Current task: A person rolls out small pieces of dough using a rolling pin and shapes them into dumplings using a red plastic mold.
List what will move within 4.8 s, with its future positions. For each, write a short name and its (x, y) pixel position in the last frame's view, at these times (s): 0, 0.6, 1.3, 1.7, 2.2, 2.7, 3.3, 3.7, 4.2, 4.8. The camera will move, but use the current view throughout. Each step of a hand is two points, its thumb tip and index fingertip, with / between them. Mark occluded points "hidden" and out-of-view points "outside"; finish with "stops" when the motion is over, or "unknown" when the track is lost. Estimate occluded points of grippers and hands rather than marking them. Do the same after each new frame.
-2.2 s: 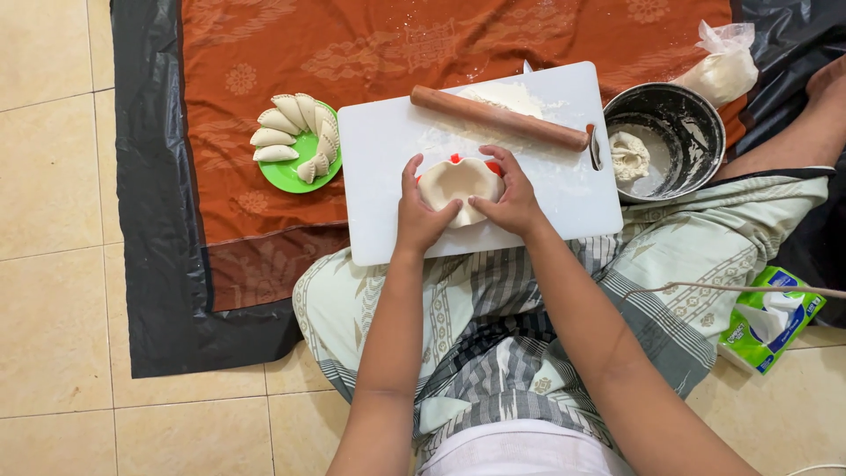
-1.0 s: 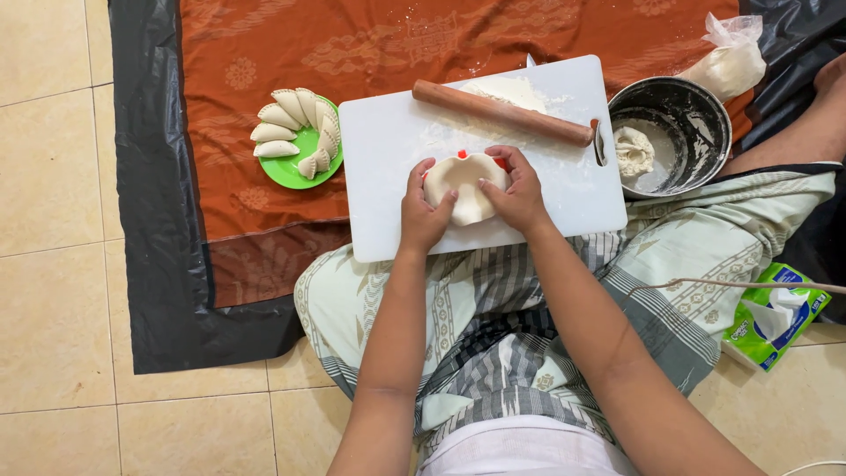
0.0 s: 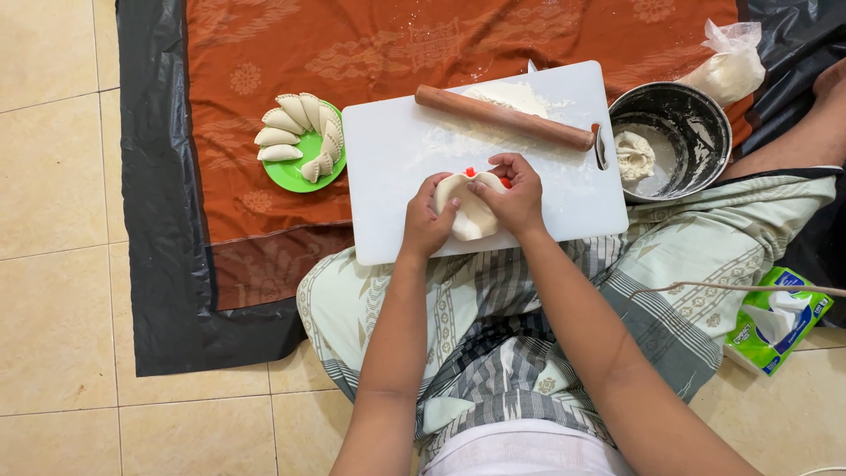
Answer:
red plastic dumpling mold: (472, 197) (458, 187) (465, 175) (465, 176) (468, 183) (446, 192) (469, 202) (477, 203) (477, 198) (471, 199)
dough wrapper / dumpling: (469, 205) (461, 194) (465, 180) (465, 181) (471, 187) (463, 192) (466, 199) (468, 205) (465, 201) (460, 202)
left hand: (457, 201)/(453, 177) (445, 186)/(415, 161) (458, 197)/(406, 158) (451, 196)/(403, 158) (434, 189)/(415, 160) (449, 209)/(428, 166) (485, 223)/(464, 187) (493, 232)/(473, 190) (489, 220)/(472, 192) (486, 219)/(466, 192)
right hand: (472, 187)/(492, 163) (478, 192)/(489, 153) (479, 197)/(503, 141) (484, 194)/(506, 135) (504, 181)/(510, 137) (480, 175)/(469, 143) (513, 154)/(485, 173) (525, 155)/(502, 172) (526, 155)/(508, 171) (485, 177)/(478, 178)

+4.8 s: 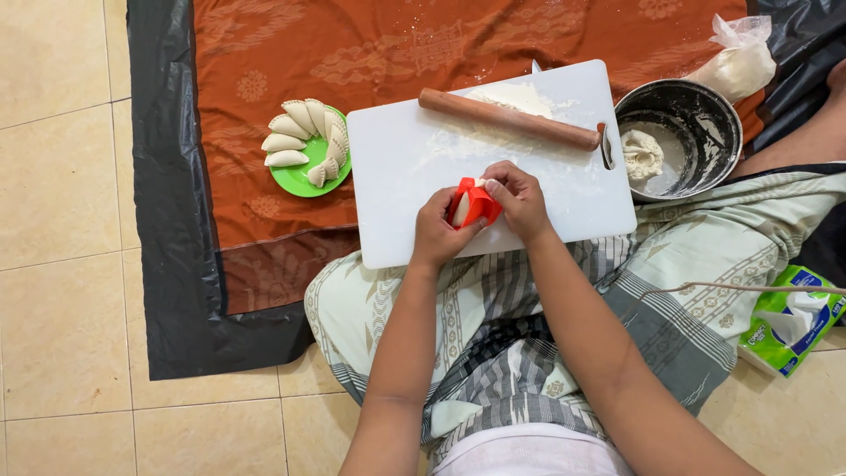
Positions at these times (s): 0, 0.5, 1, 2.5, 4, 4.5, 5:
red plastic dumpling mold: (475, 204) (425, 187) (405, 190) (442, 187) (487, 165) stops
dough wrapper / dumpling: (464, 208) hidden hidden (427, 186) (291, 170) (307, 171) (318, 176)
dough trimming scrap: (482, 182) (473, 195) (461, 191) (454, 187) stops
left hand: (490, 224)/(470, 197) (449, 200)/(426, 182) (378, 190)/(389, 181) (445, 193)/(416, 176) (310, 171)/(290, 165) (317, 184)/(310, 169) (329, 190)/(317, 161)
right hand: (488, 182)/(482, 183) (493, 169)/(491, 169) (457, 206)/(467, 175) (447, 211)/(458, 216) (504, 180)/(516, 182) stops

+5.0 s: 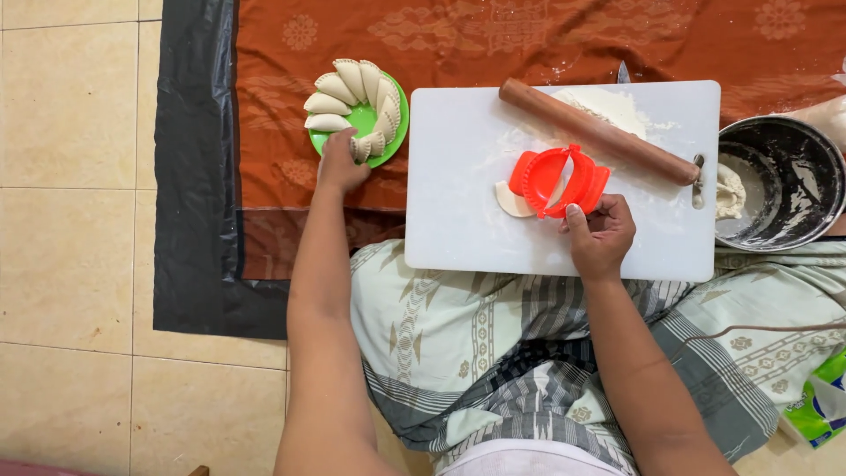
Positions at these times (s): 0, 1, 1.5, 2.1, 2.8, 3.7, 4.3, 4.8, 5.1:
red plastic dumpling mold: (558, 181) (562, 182) (555, 192) (447, 125) stops
dough trimming scrap: (509, 201) (509, 201) (509, 201) (509, 201) (543, 198) (542, 209) (566, 189) stops
large dough lump: (730, 192) (730, 192) (730, 192) (730, 192) (730, 192) (730, 192) (704, 180) (698, 171) (705, 173)
left hand: (364, 166)/(355, 130) (342, 164)/(349, 134) (427, 155)/(412, 118) (430, 131)/(414, 120) (523, 201)/(539, 176) (559, 239)/(555, 209) (588, 224)/(583, 191) (593, 219)/(588, 199) (596, 218)/(591, 200)
right hand: (570, 205)/(585, 209) (574, 207)/(589, 210) (576, 216)/(588, 216) (535, 205)/(572, 164) (543, 212)/(560, 174) (657, 201)/(665, 181) (729, 179)/(755, 160) (681, 186)/(724, 158) (700, 183)/(728, 167)

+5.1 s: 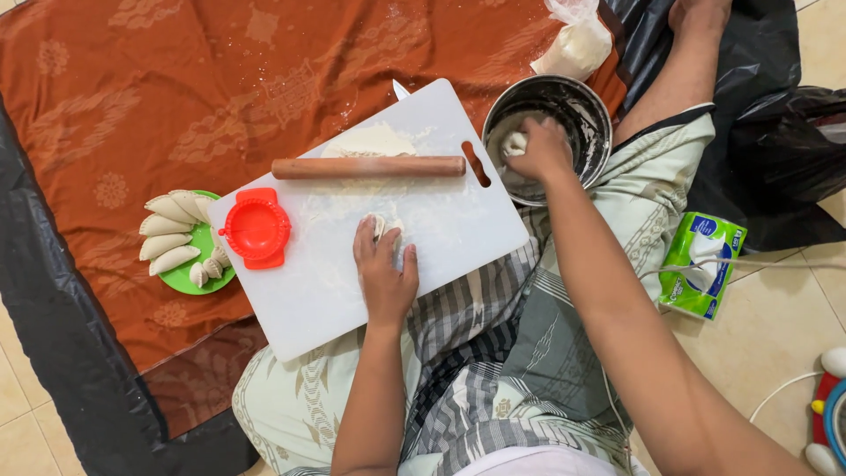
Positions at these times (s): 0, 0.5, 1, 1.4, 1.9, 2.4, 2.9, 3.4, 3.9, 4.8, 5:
large dough lump: (516, 144) (510, 160) (518, 165) (527, 164) (529, 168) (538, 151) (521, 164) stops
right hand: (508, 159)/(524, 135) (511, 193)/(508, 137) (513, 179)/(529, 144) (513, 185)/(533, 148) (519, 187)/(532, 160) (529, 169)/(537, 142) (515, 189)/(538, 132) (517, 192)/(533, 137) (528, 167)/(537, 146) (540, 188)/(528, 153) (536, 180)/(530, 156)

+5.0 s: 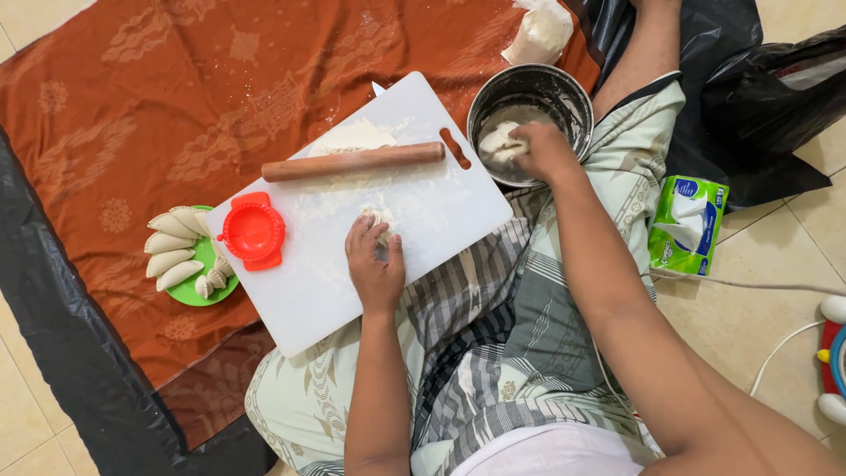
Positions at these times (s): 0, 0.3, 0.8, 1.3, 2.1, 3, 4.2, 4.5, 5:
large dough lump: (502, 143) (512, 134) (514, 138) (513, 141) (512, 133) (517, 139) (524, 141) stops
right hand: (518, 161)/(510, 138) (529, 143)/(518, 128) (511, 141)/(533, 129) (529, 131)/(524, 124) (523, 130)/(517, 113) (528, 122)/(537, 103) (559, 116)/(570, 95) (566, 113)/(582, 91) (581, 113)/(578, 94)

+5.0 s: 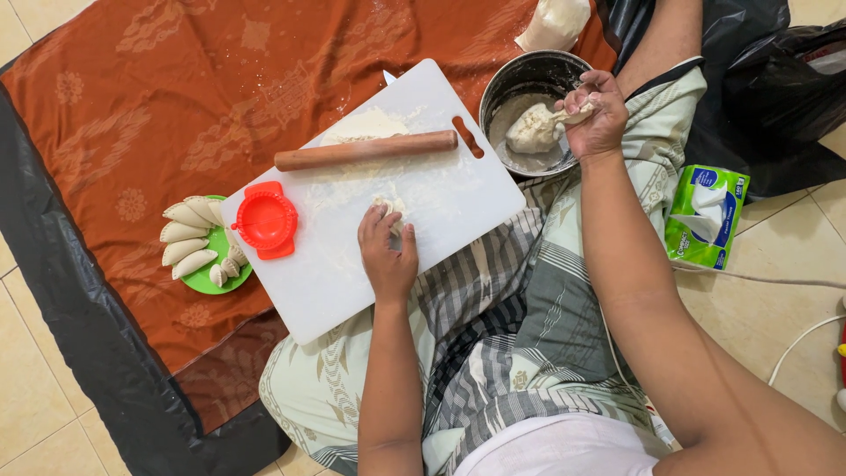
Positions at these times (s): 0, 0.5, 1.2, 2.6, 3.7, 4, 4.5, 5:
dough trimming scrap: (391, 212) (390, 211) (390, 210) (389, 219) (380, 227) (362, 230) (379, 235) (383, 231)
large dough lump: (533, 130) (531, 131) (532, 129) (512, 138) (505, 159) stops
small dough piece: hidden hidden hidden (517, 106) (392, 209) (367, 227) (382, 233) (384, 228)
left hand: (408, 227)/(400, 217) (408, 229)/(400, 218) (408, 224)/(400, 215) (386, 232)/(372, 215) (366, 235)/(358, 214) (359, 237)/(358, 211) (384, 231)/(366, 216) (369, 230)/(369, 220)
right hand: (594, 95)/(590, 76) (551, 111)/(553, 94) (540, 119)/(553, 95) (513, 121)/(512, 87) (398, 214)/(398, 190) (387, 231)/(370, 213) (391, 244)/(371, 221) (394, 253)/(376, 237)

